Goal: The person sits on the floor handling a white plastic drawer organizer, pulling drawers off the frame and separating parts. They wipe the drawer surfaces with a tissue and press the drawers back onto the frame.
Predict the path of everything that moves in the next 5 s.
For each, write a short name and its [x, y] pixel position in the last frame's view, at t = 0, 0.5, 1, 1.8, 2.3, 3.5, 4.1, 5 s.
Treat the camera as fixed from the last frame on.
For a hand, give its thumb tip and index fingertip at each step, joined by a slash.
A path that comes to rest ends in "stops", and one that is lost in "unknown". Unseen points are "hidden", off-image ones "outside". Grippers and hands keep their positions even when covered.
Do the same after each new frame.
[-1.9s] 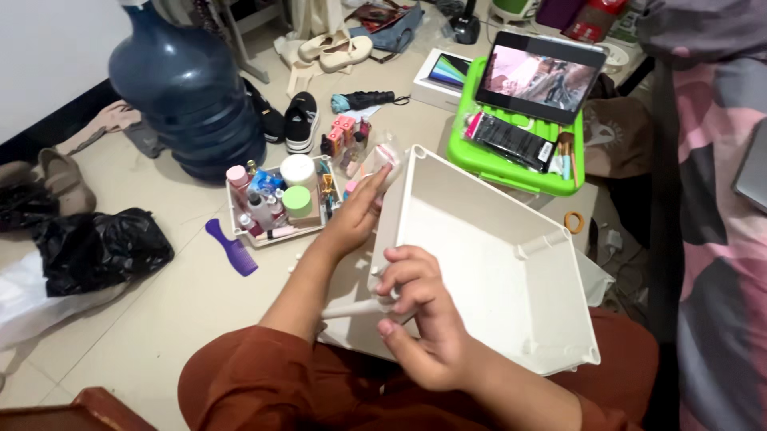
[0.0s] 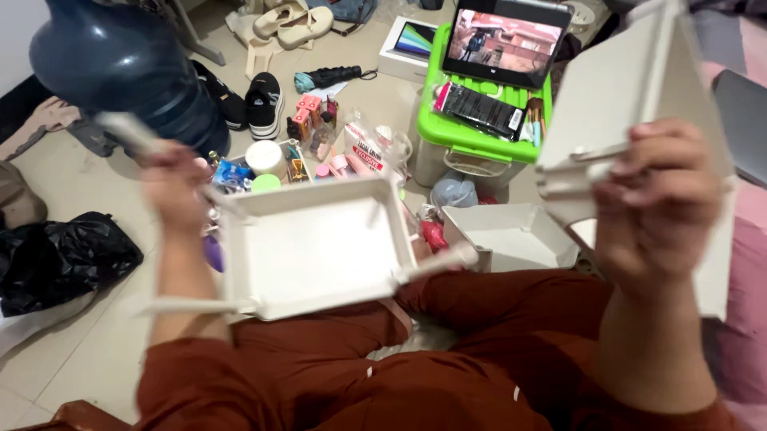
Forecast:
white plastic tray: [635, 156] [483, 231] [528, 222] [514, 231] stops
white plastic base tray with casters: [318, 245] [255, 255] [186, 265] [372, 274] [374, 275] [408, 206] [366, 187] [477, 196]
white plastic pole: [434, 263] [390, 234] [349, 206] [508, 222] [524, 222] [586, 194] [519, 173] [613, 120]
white plastic pole: [393, 156] [327, 128] [256, 98] [428, 144] [441, 151] [513, 126] [478, 120] [479, 123]
white plastic pole: [156, 152] hidden hidden [243, 191] [271, 202] [356, 92] [378, 100] [414, 113]
white plastic pole: [192, 306] [155, 344] [113, 387] [317, 332] [306, 304] [429, 128] [311, 98] [324, 118]
small black wheel piece: hidden hidden hidden [145, 406] [145, 406] hidden hidden [339, 248]
right hand: [586, 182]/[623, 192] [401, 258]/[396, 254] [445, 225]/[433, 215] [472, 238]/[468, 242] [500, 228]/[488, 251] [569, 195]/[536, 218] [502, 176]/[479, 205] [649, 78]/[623, 134]

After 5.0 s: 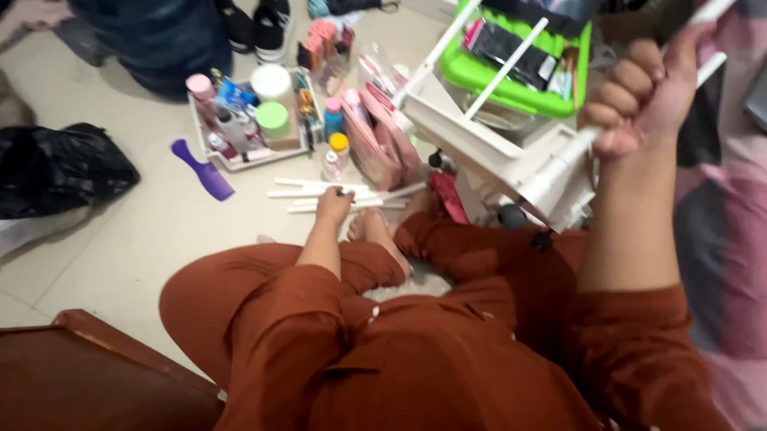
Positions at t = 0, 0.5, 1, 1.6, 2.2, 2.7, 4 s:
white plastic base tray with casters: [491, 150] [431, 180] [387, 194] [382, 217] [256, 176] [285, 187] [308, 210]
white plastic pole: [653, 78] [526, 80] [436, 173] [717, 173] [378, 200] hidden hidden
white plastic pole: [506, 68] [603, 70] [518, 98] [493, 142] [367, 75] [418, 121] [465, 121]
white plastic pole: [437, 50] [439, 60] [366, 72] [389, 94] [195, 7] [261, 14] [319, 60]
white plastic pole: [341, 40] [352, 57] [270, 97] [296, 91] [49, 44] [141, 47] [200, 66]
left hand: [361, 186]/[344, 180] [311, 160]/[304, 148] [439, 285]/[423, 254] [389, 274]/[373, 270] [315, 242]/[296, 246] [334, 260]/[317, 261] [283, 278]/[266, 280]
right hand: [704, 31]/[661, 94] [522, 134]/[507, 184] [438, 213]/[429, 239] [703, 181]/[623, 202] [391, 208]/[390, 198] [403, 135]/[394, 135] [457, 129]/[451, 134]

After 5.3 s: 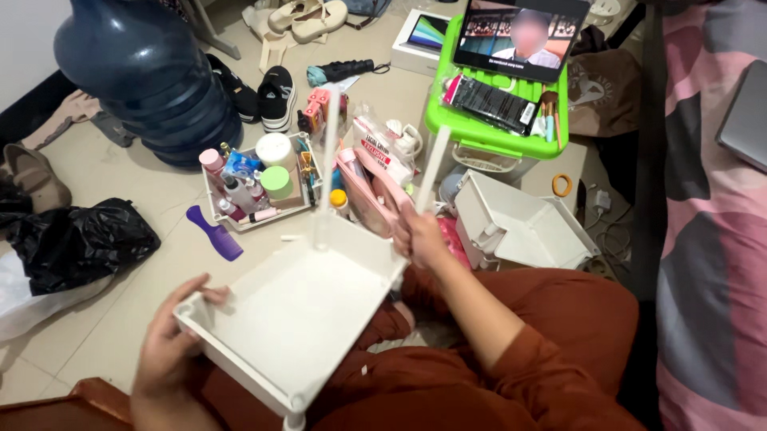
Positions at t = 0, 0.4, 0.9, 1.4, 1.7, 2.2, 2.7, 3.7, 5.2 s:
white plastic base tray with casters: [294, 314] [336, 314] [324, 261] [302, 239] [301, 239] [284, 244] [247, 250] [316, 263] [353, 284]
white plastic pole: [429, 180] [481, 201] [500, 208] [414, 246] [435, 249] [428, 229] [388, 244] hidden hidden
white plastic pole: [328, 156] [368, 142] [417, 121] [429, 170] [448, 174] [433, 169] [350, 140] [438, 197] [460, 207]
black caster wheel with white stem: hidden hidden hidden [215, 258] [203, 254] [192, 262] hidden hidden hidden
black caster wheel with white stem: hidden hidden hidden hidden hidden hidden [160, 287] [226, 254] hidden
left hand: [204, 328]/[209, 283] [240, 349]/[256, 295] [220, 292]/[197, 248] [373, 303]/[359, 288] [380, 315]/[355, 317] [369, 318]/[353, 316] [323, 305]/[290, 307] [357, 330]/[338, 312] [326, 350]/[299, 329]
right hand: [410, 202]/[413, 226] [456, 225]/[457, 247] [453, 225]/[454, 249] [375, 273]/[383, 302] [391, 298]/[407, 313] [388, 253]/[388, 290] [415, 235]/[422, 236] [432, 219]/[415, 239] [474, 223]/[459, 270]

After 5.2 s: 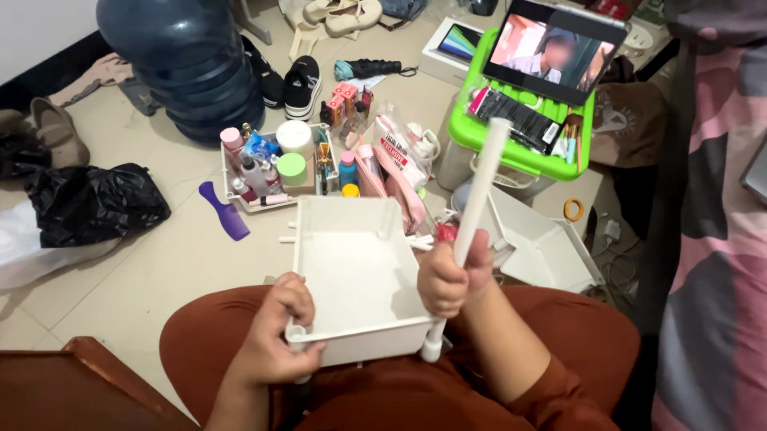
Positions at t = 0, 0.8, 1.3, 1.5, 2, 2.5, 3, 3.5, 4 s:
white plastic base tray with casters: [357, 278] [331, 261] [246, 228] [274, 221] [344, 205] [373, 219] [373, 232] [315, 240] [292, 256]
white plastic pole: [473, 215] [498, 187] [376, 238] [377, 237] hidden hidden hidden hidden hidden
black caster wheel with white stem: hidden [304, 370] [245, 316] [247, 309] [318, 260] [371, 276] [374, 299] [411, 302] [403, 268]
black caster wheel with white stem: hidden [254, 237] [300, 174] [300, 161] [309, 134] [391, 163] [392, 174] [262, 184] [227, 225]
left hand: [320, 341]/[298, 316] [316, 321]/[294, 303] [193, 271]/[157, 268] [196, 264]/[180, 260] [274, 245]/[288, 227] [329, 251]/[310, 237] [371, 294]/[372, 282] [316, 280]/[308, 288] [318, 292]/[299, 281]
right hand: [486, 233]/[464, 279] [476, 216]/[450, 214] [410, 255]/[411, 242] [407, 237]/[415, 221] [407, 272]/[417, 236] [366, 292]/[380, 265] [380, 319]/[384, 309] [431, 271]/[432, 264] [423, 253]/[422, 250]

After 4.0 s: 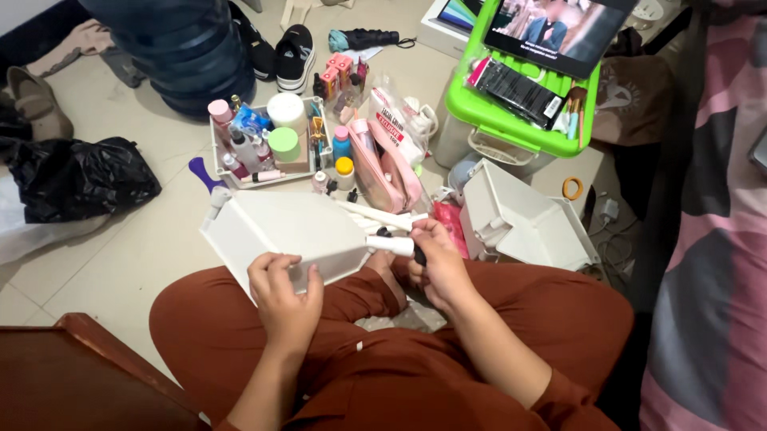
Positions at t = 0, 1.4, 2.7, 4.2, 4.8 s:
white plastic base tray with casters: [285, 233] [300, 237] [347, 217] [333, 236] [369, 293]
black caster wheel with white stem: [398, 247] [425, 220] [409, 254] [431, 223] hidden
black caster wheel with white stem: [217, 201] [231, 196] [317, 148] [298, 183] [338, 246]
left hand: [312, 271]/[292, 259] [230, 198]/[233, 190] [328, 157]/[304, 145] [309, 192]/[289, 180] [339, 261]/[326, 239]
right hand: [419, 231]/[418, 228] [442, 212]/[431, 219] [411, 257]/[417, 240] [421, 221]/[425, 204] [334, 256]/[352, 229]

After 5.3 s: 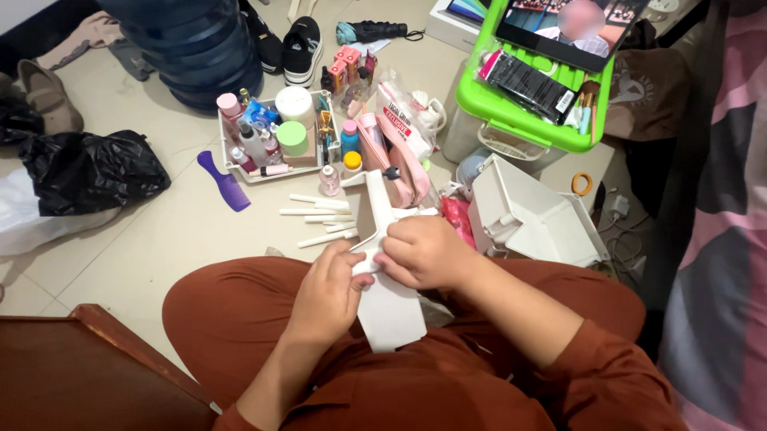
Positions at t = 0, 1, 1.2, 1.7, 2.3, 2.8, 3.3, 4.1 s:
white plastic base tray with casters: [386, 281] [318, 304] [316, 307] [319, 302] [317, 333] [314, 278] [372, 239] [386, 238]
left hand: [362, 272]/[353, 254] [210, 278]/[239, 270] [224, 301]/[245, 287] [388, 220]/[392, 135] [393, 294]/[412, 205] [409, 227]/[432, 142] [378, 218]/[377, 200] [368, 253]/[378, 222]
right hand: [385, 259]/[403, 255] [428, 186]/[407, 196] [399, 213]/[398, 208] [409, 194]/[413, 165] [408, 256]/[407, 245] [425, 193]/[435, 168] [394, 232]/[392, 195] [426, 253]/[415, 216]

